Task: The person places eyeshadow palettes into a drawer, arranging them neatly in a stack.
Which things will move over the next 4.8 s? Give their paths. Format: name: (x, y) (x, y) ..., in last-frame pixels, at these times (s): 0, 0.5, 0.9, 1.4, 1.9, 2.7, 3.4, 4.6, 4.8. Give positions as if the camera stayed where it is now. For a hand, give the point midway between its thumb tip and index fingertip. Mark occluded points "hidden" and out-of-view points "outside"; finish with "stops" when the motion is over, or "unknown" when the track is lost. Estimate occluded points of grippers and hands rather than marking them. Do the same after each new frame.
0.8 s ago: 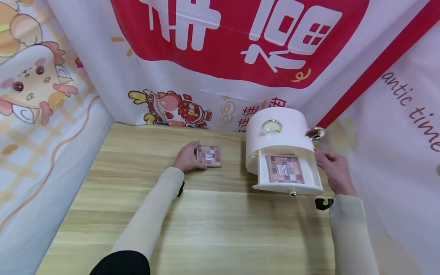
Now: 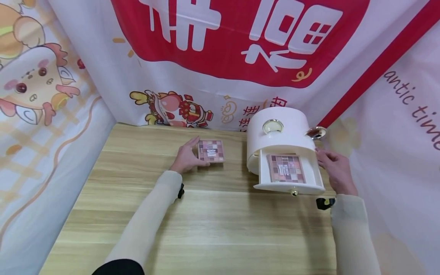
pink square eyeshadow palette: (210, 151) (218, 146) (223, 146) (232, 145) (240, 148) (256, 157) (273, 164) (291, 165) (291, 165)
left hand: (201, 149) (206, 146) (211, 145) (219, 145) (226, 148) (242, 155) (258, 161) (279, 162) (280, 161)

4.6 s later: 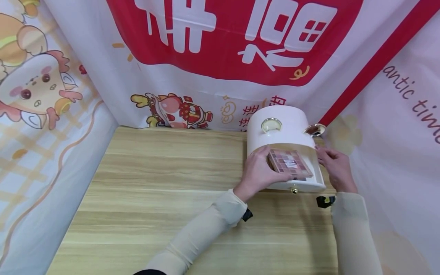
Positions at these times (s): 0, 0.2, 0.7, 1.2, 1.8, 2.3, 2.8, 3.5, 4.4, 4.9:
pink square eyeshadow palette: (289, 163) (290, 163) (287, 164) (287, 166) (287, 166) (287, 166) (287, 166) (287, 166) (286, 159) (286, 153)
white organizer drawer with gold knob: (290, 170) (290, 170) (290, 170) (290, 170) (290, 170) (290, 170) (290, 170) (289, 171) (290, 164) (289, 158)
left hand: (277, 160) (279, 159) (280, 161) (283, 159) (286, 167) (292, 189) (293, 198) (292, 193) (295, 183) (293, 173)

